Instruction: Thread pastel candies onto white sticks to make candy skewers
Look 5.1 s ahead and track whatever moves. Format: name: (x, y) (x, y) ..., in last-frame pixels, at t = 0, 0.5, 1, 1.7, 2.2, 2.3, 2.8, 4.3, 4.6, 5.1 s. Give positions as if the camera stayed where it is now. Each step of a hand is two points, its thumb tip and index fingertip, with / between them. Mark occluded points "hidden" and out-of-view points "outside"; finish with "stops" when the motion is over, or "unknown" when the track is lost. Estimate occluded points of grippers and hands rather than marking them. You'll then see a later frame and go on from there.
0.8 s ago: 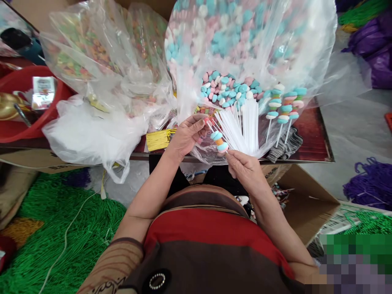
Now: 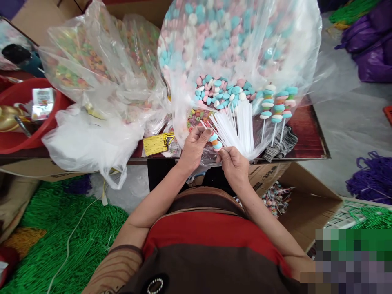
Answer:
candy skewer on white stick: (216, 143) (247, 130) (250, 126) (244, 126) (254, 116) (246, 111) (236, 115) (217, 151) (217, 149) (220, 149)
red gummy ring: (211, 133) (246, 118) (250, 116) (245, 113) (256, 102) (247, 97) (237, 101) hidden hidden hidden
pink pastel candy: hidden hidden hidden hidden (219, 106) (222, 115) (220, 129) (204, 123) (204, 123) (207, 128)
blue pastel candy: hidden hidden hidden hidden (213, 101) (215, 113) (208, 128) hidden hidden hidden
left hand: (215, 126)/(208, 135) (209, 99)/(213, 98) (206, 100)/(206, 98) (206, 105)/(208, 100) (220, 103)/(218, 109) (224, 114)/(221, 116) (211, 123)/(210, 124) (207, 119)/(206, 121) (209, 119)/(207, 121) (211, 130)/(210, 125)
right hand: (219, 149)/(219, 157) (246, 139)/(241, 146) (246, 138)/(239, 141) (234, 141)/(235, 138) (239, 124)/(235, 125) (232, 121)/(229, 120) (221, 128)/(227, 132) (218, 160)/(210, 165) (218, 159)/(210, 164) (222, 159)/(215, 164)

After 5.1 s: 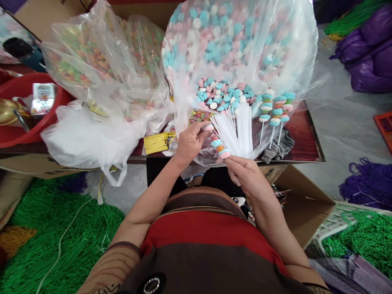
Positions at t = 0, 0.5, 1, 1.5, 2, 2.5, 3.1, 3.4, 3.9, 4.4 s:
candy skewer on white stick: (220, 149) (222, 147) (216, 140) (210, 143) (217, 139) (211, 145) (214, 145) (272, 119) stops
blue pastel candy: hidden hidden hidden hidden (208, 121) (206, 130) hidden hidden hidden hidden
left hand: (211, 130)/(211, 125) (217, 128)/(212, 130) (204, 119)/(208, 114) (205, 114)/(206, 125) (207, 112)/(214, 113) (204, 112)/(207, 115) (211, 117)/(215, 117) (201, 113)/(201, 109) (195, 117)/(195, 115) (193, 120)/(194, 118)
right hand: (222, 158)/(214, 164) (227, 155)/(222, 162) (217, 151)/(215, 154) (215, 150)/(208, 158) (221, 151)/(215, 158) (214, 154)/(211, 160) (215, 155)/(212, 160) (261, 133)/(257, 137) (225, 136)/(223, 136) (225, 132)/(222, 133)

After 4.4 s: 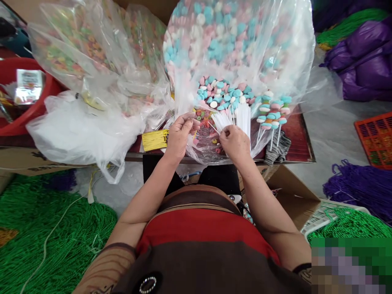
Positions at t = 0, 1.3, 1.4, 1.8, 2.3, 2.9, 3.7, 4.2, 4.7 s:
candy skewer on white stick: hidden (231, 136) (231, 135) (220, 161) (222, 154) (236, 149) (242, 132) (236, 123) (230, 127)
white pastel candy: hidden hidden hidden hidden hidden hidden (211, 95) (219, 124) (214, 126)
left hand: (194, 118)/(195, 116) (218, 133)/(221, 131) (215, 132)/(218, 130) (216, 125)/(219, 130) (222, 131)/(222, 136) (209, 105)/(215, 107) (215, 95)/(213, 95) (216, 125)/(211, 121) (217, 129)/(211, 123)
right hand: (224, 131)/(222, 131) (236, 136)/(234, 137) (238, 135)/(235, 136) (221, 146)/(214, 156) (220, 145)/(211, 152) (233, 139)/(227, 135) (239, 128)/(231, 125) (220, 119)/(222, 123) (217, 124)/(214, 129)

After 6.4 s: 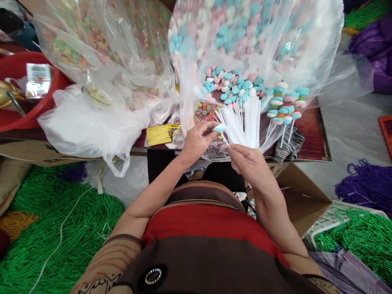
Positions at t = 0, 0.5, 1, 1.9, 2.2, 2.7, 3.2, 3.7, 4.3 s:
candy skewer on white stick: (225, 140) (226, 142) (229, 141) (241, 133) (243, 133) (249, 133) (241, 136) (227, 141) (228, 141)
white pastel candy: (220, 127) (222, 129) (229, 137) (241, 130) (242, 130) (249, 130) (241, 132) (226, 139) (227, 139)
blue pastel candy: (219, 129) (221, 132) (229, 140) (242, 135) (243, 135) (250, 135) (242, 137) (228, 143) (229, 143)
red gummy ring: hidden hidden hidden (211, 119) (217, 125) (216, 123) (215, 121) (214, 119) (215, 117)
left hand: (221, 131)/(220, 126) (224, 135)/(227, 129) (225, 140)/(232, 136) (213, 112)/(209, 115) (220, 124)/(218, 126) (205, 118)/(208, 119) (208, 119)/(208, 118) (215, 118)/(210, 119) (215, 113)/(214, 120)
right hand: (226, 147)/(218, 154) (225, 147)/(222, 156) (228, 142)/(225, 151) (241, 138)/(235, 143) (242, 138)/(236, 143) (249, 138)/(242, 143) (241, 141)/(235, 146) (230, 148)/(223, 153) (229, 148)/(224, 153)

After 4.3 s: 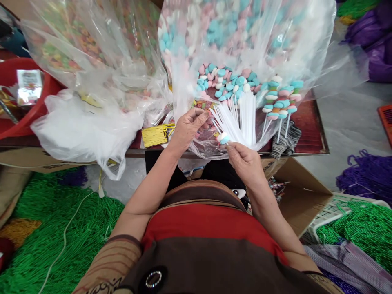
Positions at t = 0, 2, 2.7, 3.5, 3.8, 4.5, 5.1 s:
candy skewer on white stick: (224, 139) (249, 129) (226, 124) (247, 109) (243, 112) (237, 115) (233, 117)
white pastel candy: (222, 136) (249, 129) (226, 123) (247, 109) (243, 112) (237, 115) (233, 117)
blue pastel candy: (225, 140) (249, 135) (227, 128) (247, 115) (243, 117) (237, 120) (234, 122)
red gummy ring: (209, 115) (250, 123) (223, 118) (249, 102) (243, 105) (237, 109) (232, 110)
blue pastel candy: hidden hidden (208, 95) (218, 126) (220, 126) stops
blue pastel candy: hidden hidden hidden (232, 122) (229, 123) (226, 129) (223, 131)
left hand: (209, 111)/(208, 119) (202, 89)/(203, 84) (213, 93)/(203, 97) (223, 123)/(215, 123) (226, 129)/(218, 125) (227, 133)/(218, 135) (230, 134)/(217, 127)
right hand: (224, 146)/(221, 151) (250, 135)/(238, 142) (228, 131)/(223, 141) (230, 119)/(235, 126) (229, 122)/(234, 128) (227, 122)/(232, 133) (230, 120)/(227, 134)

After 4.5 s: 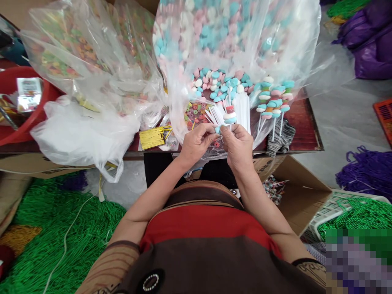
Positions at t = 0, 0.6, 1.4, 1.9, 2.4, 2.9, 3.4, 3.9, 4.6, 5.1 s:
candy skewer on white stick: (230, 116) (226, 117) (220, 144) (217, 144) (223, 136) (235, 133) (233, 134) (215, 137) (218, 146) (213, 142)
white pastel candy: (230, 116) (226, 117) (220, 144) (217, 144) (223, 137) (235, 134) (233, 136) (216, 139) (219, 148) (214, 146)
blue pastel candy: (230, 121) (227, 122) (222, 147) (219, 147) (225, 141) (235, 138) (233, 140) (219, 143) (222, 151) (216, 149)
red gummy ring: (230, 109) (225, 111) (216, 139) (215, 139) (222, 133) (234, 130) (232, 131) (214, 135) (217, 144) (212, 141)
blue pastel candy: (217, 129) (215, 129) (206, 118) (206, 123) (220, 126) (234, 122) (232, 123) (211, 128) (213, 139) (209, 134)
blue pastel candy: (220, 129) (217, 131) (208, 121) (208, 125) (221, 129) (234, 126) (232, 126) (212, 131) (215, 141) (211, 138)
green gummy ring: hidden hidden hidden hidden hidden hidden hidden (202, 113) (205, 131) (207, 131)
left hand: (221, 134)/(213, 136) (224, 135)/(212, 128) (206, 116)/(204, 115) (208, 125)/(208, 120) (207, 124)/(211, 114) (194, 110)/(197, 114) (193, 112)/(194, 115) (203, 114)/(200, 114) (200, 132)/(201, 127) (202, 114)/(201, 111)
right hand: (221, 122)/(227, 133) (223, 121)/(222, 134) (224, 152)/(217, 157) (218, 150)/(213, 156) (223, 142)/(219, 149) (231, 141)/(227, 145) (230, 141)/(227, 150) (217, 145)/(213, 152) (223, 154)/(222, 161) (217, 150)/(215, 159)

